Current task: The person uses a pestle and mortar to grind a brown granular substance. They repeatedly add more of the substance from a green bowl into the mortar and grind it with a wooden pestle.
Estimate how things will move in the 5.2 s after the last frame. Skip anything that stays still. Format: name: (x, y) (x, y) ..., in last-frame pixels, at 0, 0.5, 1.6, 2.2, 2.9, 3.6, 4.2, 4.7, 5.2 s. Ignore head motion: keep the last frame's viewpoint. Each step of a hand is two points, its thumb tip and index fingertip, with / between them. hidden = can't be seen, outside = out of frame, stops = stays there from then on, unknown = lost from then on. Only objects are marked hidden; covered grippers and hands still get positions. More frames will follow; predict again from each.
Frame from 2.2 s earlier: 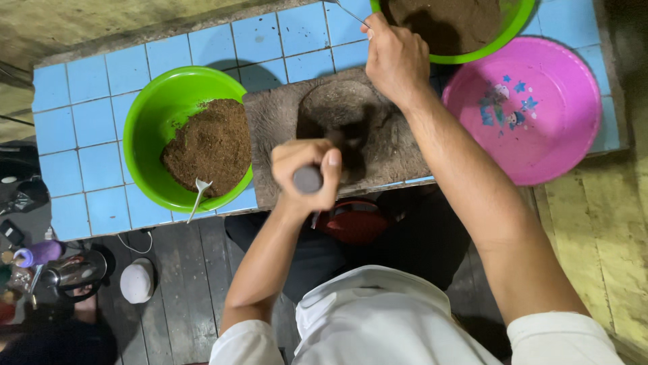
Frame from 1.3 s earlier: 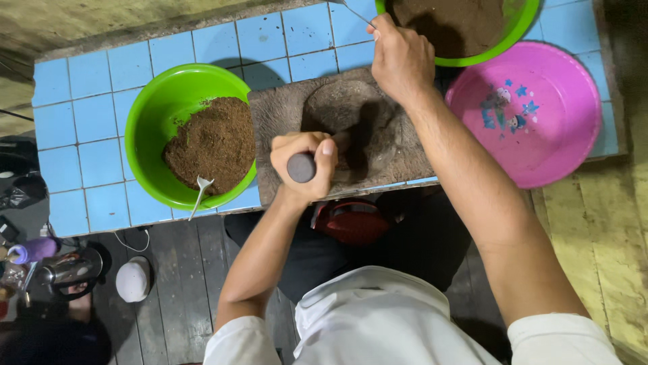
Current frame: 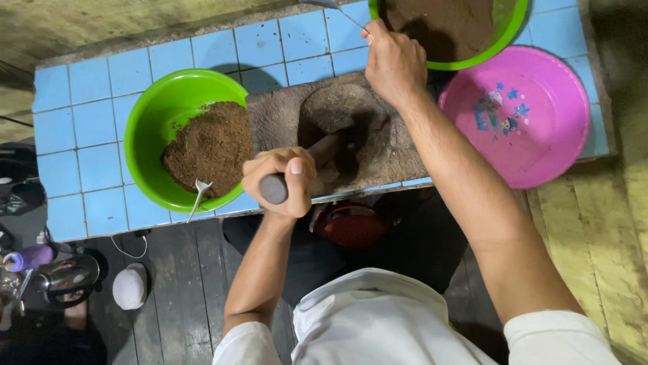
dark wooden pestle: (312, 158) (323, 147) (325, 147) (316, 125) (303, 160) (314, 173) (335, 157) (338, 149) (337, 165)
left hand: (297, 156)/(292, 183) (338, 127)/(319, 157) (341, 132)/(325, 159) (333, 113)/(312, 146) (281, 165)/(285, 194) (304, 178)/(298, 203) (333, 169)/(324, 191) (343, 181)/(327, 199) (333, 177)/(322, 199)

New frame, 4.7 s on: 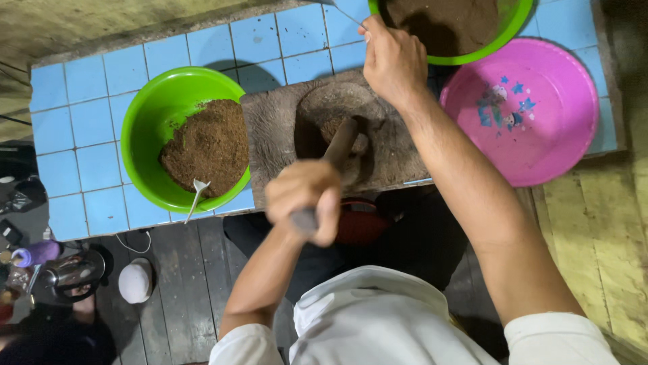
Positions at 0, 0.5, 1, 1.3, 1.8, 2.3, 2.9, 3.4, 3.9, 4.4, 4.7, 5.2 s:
dark wooden pestle: (329, 162) (329, 179) (328, 166) (326, 174) (310, 153) (303, 178) (325, 162) (295, 168) (318, 169) (315, 164) (324, 167) (303, 178)
left hand: (334, 197)/(319, 213) (323, 192)/(314, 213) (329, 170)/(315, 192) (326, 182)/(318, 203) (317, 136)/(319, 155) (288, 173)/(287, 200) (330, 165)/(316, 189) (280, 190)/(279, 210) (319, 178)/(312, 198) (310, 179)/(302, 201) (326, 173)/(313, 195) (289, 208)/(288, 225)

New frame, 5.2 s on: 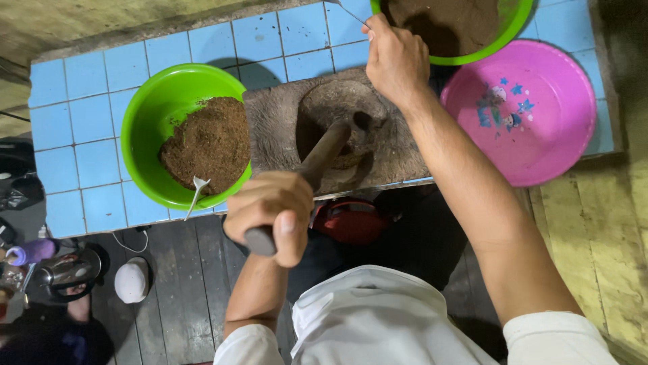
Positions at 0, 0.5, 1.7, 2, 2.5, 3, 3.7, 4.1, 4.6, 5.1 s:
dark wooden pestle: (308, 172) (321, 175) (309, 170) (339, 157) (308, 173) (321, 161) (332, 158) (320, 177) (345, 161) (320, 183)
left hand: (295, 202)/(292, 220) (314, 184)/(308, 205) (312, 184)/(304, 202) (365, 159)/(343, 181) (285, 181)/(286, 205) (314, 162)/(307, 188) (344, 171)/(329, 191) (319, 197)/(311, 214) (363, 183)/(346, 198) (325, 213)/(312, 228)

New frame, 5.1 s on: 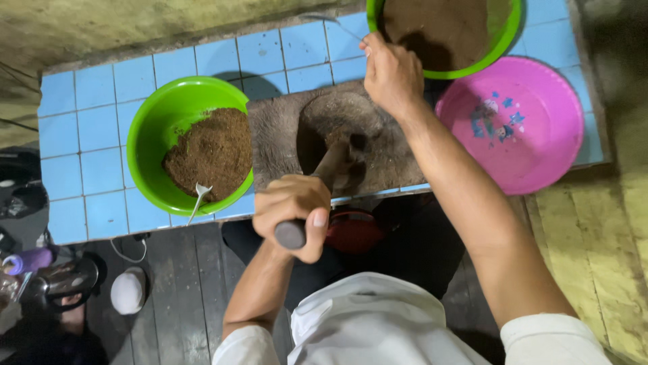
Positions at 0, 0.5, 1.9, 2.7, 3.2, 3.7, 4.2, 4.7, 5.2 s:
dark wooden pestle: (319, 180) (333, 167) (303, 171) (299, 169) (322, 163) (329, 147) (320, 171) (329, 160) (261, 176)
left hand: (324, 207)/(312, 224) (353, 189)/(334, 204) (292, 188)/(286, 208) (278, 182)/(280, 206) (319, 166)/(310, 190) (333, 166)/(317, 188) (320, 173)/(310, 196) (340, 155)/(324, 177) (182, 176)/(200, 200)

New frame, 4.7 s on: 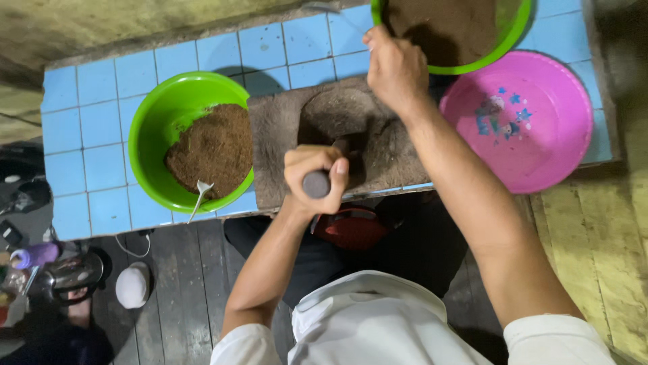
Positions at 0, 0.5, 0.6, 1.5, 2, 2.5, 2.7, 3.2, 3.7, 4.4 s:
dark wooden pestle: (330, 159) (262, 174) (257, 168) (248, 153) (250, 153) (251, 154) (249, 153) (251, 143) (252, 141) (246, 140)
metal spoon: (351, 21) (349, 16) (352, 13) (370, 142) (369, 133) (371, 134) (370, 144) (372, 128) (364, 117) (355, 136)
left hand: (341, 154)/(325, 177) (181, 174)/(200, 198) (170, 166)/(187, 184) (149, 156)/(175, 157) (151, 159)/(177, 160) (150, 150)/(177, 151) (151, 151)/(175, 152) (201, 145)/(174, 142) (198, 145)/(178, 151) (196, 144)/(177, 152)
right hand: (374, 39)/(367, 37) (374, 38)/(367, 35) (376, 35)/(369, 30) (397, 157)/(386, 144) (396, 157)/(384, 141) (398, 154)/(386, 141) (397, 158)/(387, 148) (394, 151)/(385, 136) (384, 150)/(376, 126) (374, 163)/(367, 139)

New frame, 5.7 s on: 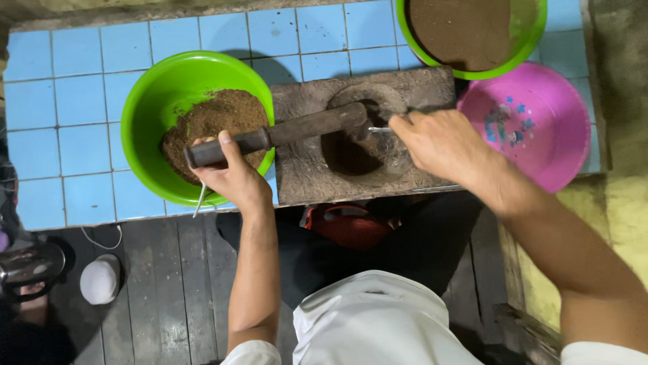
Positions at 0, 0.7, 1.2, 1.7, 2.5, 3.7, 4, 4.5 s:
metal spoon: (378, 130) (383, 124) (391, 140) (386, 131) (383, 124) (386, 129) (380, 116) (383, 127)
right hand: (411, 139)/(406, 132) (405, 132)/(400, 130) (414, 146)/(414, 144) (409, 139)/(404, 134) (404, 136)/(402, 133) (419, 130)/(410, 129) (407, 122)/(397, 122) (404, 133)/(401, 134)

